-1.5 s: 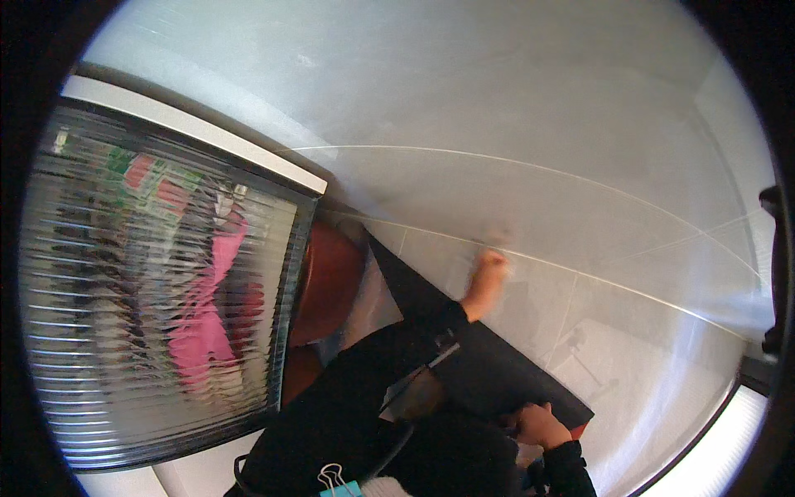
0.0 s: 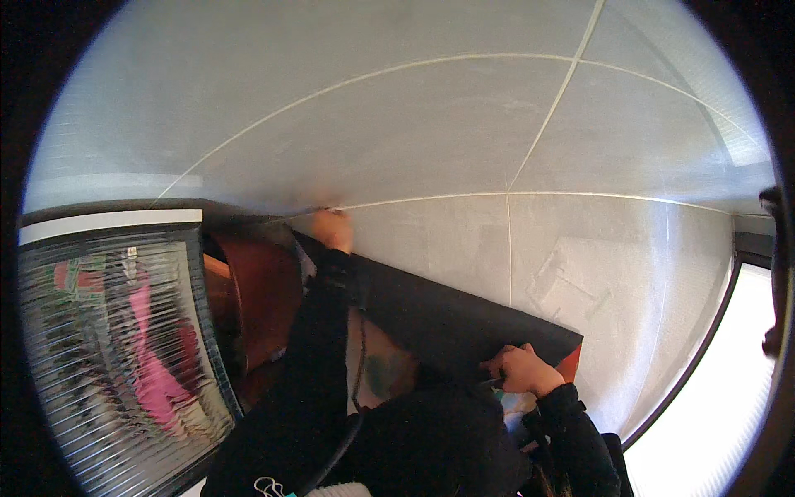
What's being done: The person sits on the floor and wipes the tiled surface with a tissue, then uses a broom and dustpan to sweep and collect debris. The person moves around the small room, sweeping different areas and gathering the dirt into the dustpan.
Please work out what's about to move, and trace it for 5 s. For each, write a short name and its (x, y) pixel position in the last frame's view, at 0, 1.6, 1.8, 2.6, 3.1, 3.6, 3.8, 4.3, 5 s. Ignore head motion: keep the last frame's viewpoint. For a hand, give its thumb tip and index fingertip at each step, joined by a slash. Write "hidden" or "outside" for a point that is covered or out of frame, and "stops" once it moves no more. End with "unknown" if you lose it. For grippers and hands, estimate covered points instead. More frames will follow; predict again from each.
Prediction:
white tissue: hidden (645, 315) (578, 239) (628, 233) (512, 221) (573, 248) (586, 289) (603, 316) hidden
colorful floor mat with black backing: (435, 329) (461, 344) (490, 360) (437, 321) (510, 353) (475, 325) (478, 322) (479, 306) (530, 313)
left hand: (341, 211)/(340, 214) (628, 330)/(631, 323) (568, 264)/(569, 256) (618, 236)/(624, 231) (521, 229)/(519, 216) (574, 265)/(570, 262) (586, 307)/(583, 301) (605, 320)/(604, 311) (591, 284)/(601, 280)
right hand: (502, 385)/(498, 381) (560, 371)/(559, 345) (558, 371)/(553, 348) (547, 375)/(539, 353) (551, 371)/(544, 345) (545, 384)/(537, 359) (539, 383)/(531, 357) (560, 370)/(561, 339) (603, 343)/(624, 307)

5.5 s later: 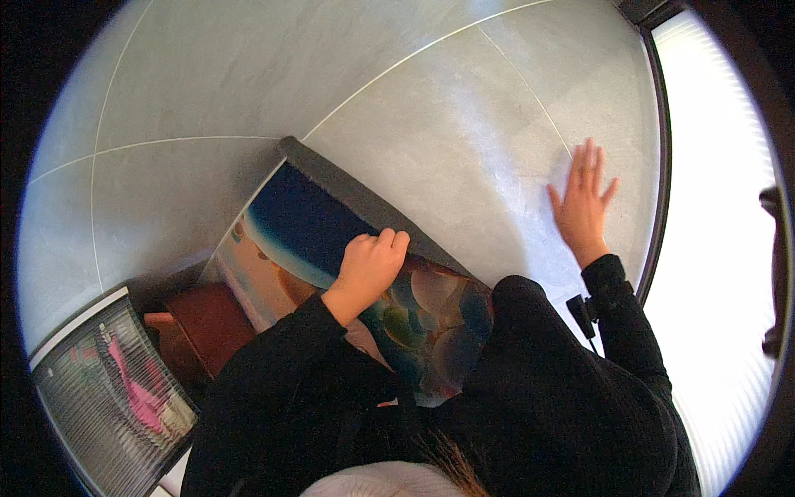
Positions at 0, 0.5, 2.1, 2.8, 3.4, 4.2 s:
white tissue: hidden hidden (571, 87) (479, 23) (405, 55) (448, 53)
colorful floor mat with black backing: (379, 298) (333, 246) (379, 150) stops
left hand: (394, 253)/(394, 248) (412, 228)/(414, 221) (542, 52)/(556, 70) (463, 31)/(476, 20) (416, 86)/(414, 54) (432, 75)/(445, 58)
right hand: (549, 190)/(569, 152) (478, 242)/(467, 207) (595, 86)/(587, 76) (568, 273)/(559, 259) (621, 445)/(618, 434) (545, 239)/(550, 237)

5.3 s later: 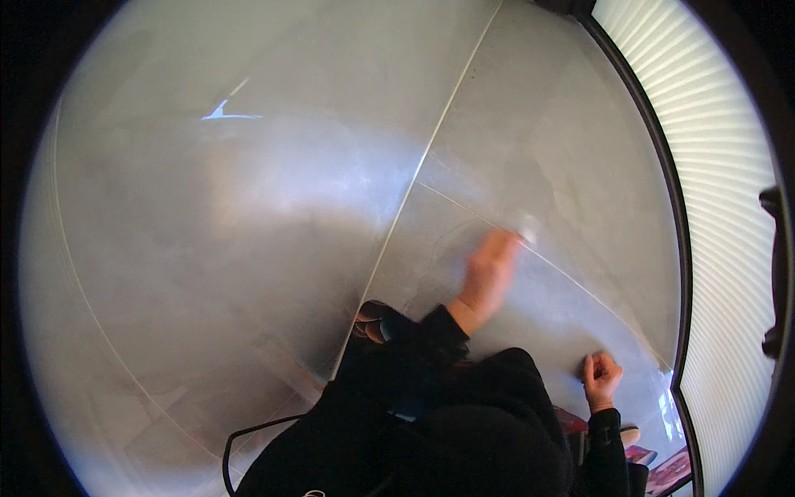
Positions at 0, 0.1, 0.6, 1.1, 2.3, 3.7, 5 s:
white tissue: (527, 231) (566, 279) (416, 197) (490, 76) (564, 73) outside (520, 9)
left hand: (517, 240)/(519, 236) (547, 274)/(549, 270) (416, 214)/(412, 210) (499, 93)/(494, 87) (556, 77)/(556, 72) (520, 5)/outside (516, 16)/(511, 11)
right hand: (589, 356)/(591, 369) (589, 356)/(591, 369) (589, 354)/(592, 366) (588, 349)/(592, 360) (598, 327)/(604, 337) (610, 275)/(617, 285) (613, 278)/(619, 289)

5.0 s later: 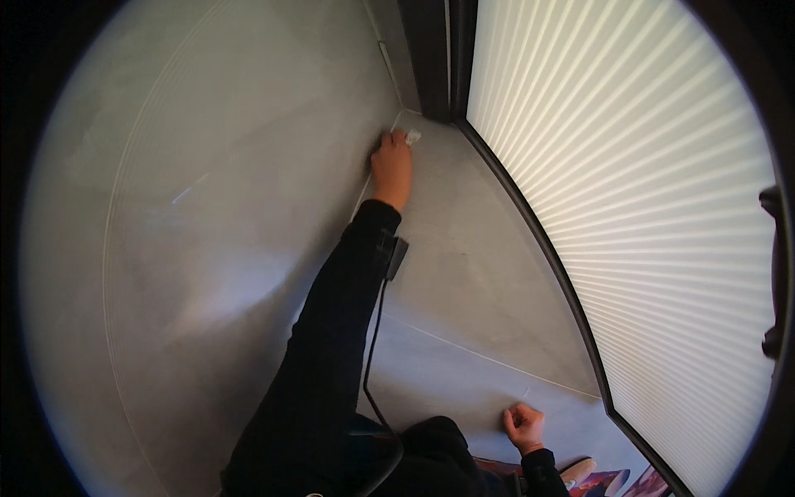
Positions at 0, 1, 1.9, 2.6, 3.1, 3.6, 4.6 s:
white tissue: (411, 137) (450, 123) (499, 185) (586, 277) (616, 360) (616, 375) (599, 347)
left hand: (405, 146)/(401, 141) (448, 123)/(450, 120) (505, 176)/(501, 178) (583, 293)/(578, 294) (616, 373)/(614, 371) (613, 377)/(621, 364) (594, 355)/(598, 346)
right hand: (505, 412)/(512, 420) (674, 448)/(677, 433) (662, 454)/(666, 441) (673, 434)/(694, 416) (689, 433)/(709, 408) (695, 429)/(713, 401) (693, 415)/(711, 387)

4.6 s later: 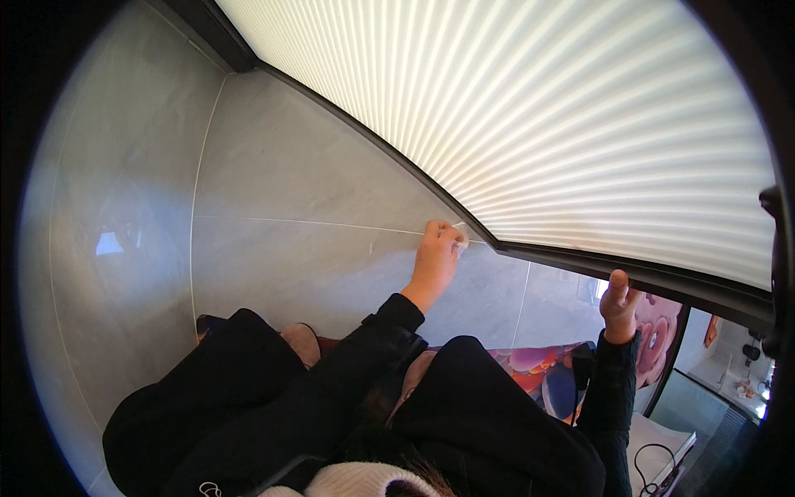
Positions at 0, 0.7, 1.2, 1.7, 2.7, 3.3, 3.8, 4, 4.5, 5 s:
white tissue: (460, 240) (458, 233) (410, 123) (417, 71) (602, 22) (608, 74) (647, 138) (579, 140) (547, 132) (289, 14)
left hand: (458, 250)/(458, 239) (447, 235)/(451, 230) (415, 119)/(409, 112) (417, 70)/(405, 56) outside (539, 27)/(562, 12) (624, 125)/(659, 118) (563, 133)/(599, 134) (526, 130)/(537, 126) (276, 11)/(282, 8)
right hand: (604, 282)/(619, 242) (623, 268)/(639, 242) (632, 260)/(643, 235) (624, 256)/(639, 231) (595, 237)/(602, 213) (580, 214)/(581, 189) (560, 202)/(560, 183) (557, 193)/(562, 174) (558, 178)/(570, 193) (586, 179)/(596, 156)

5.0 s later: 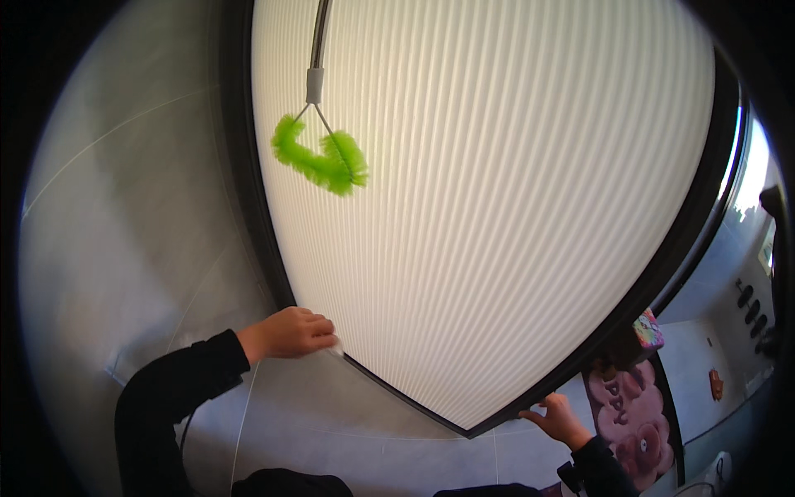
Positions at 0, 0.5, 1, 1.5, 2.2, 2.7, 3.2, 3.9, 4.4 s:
white tissue: (335, 348) (575, 24) (444, 386) (286, 86) (323, 250) (364, 295) (375, 298) (450, 475) outside
left hand: (326, 344)/(330, 342) (562, 31)/(571, 24) (434, 373)/(433, 366) (284, 87)/(281, 89) (321, 263)/(320, 256) (360, 291)/(365, 288) (371, 296)/(377, 296) (373, 470)/(367, 468) outside
right hand: (522, 413)/(527, 396) (527, 398)/(536, 384) (537, 388)/(541, 377) (551, 384)/(548, 369) (594, 409)/(592, 396) (606, 389)/(604, 379) (622, 413)/(620, 401) outside outside

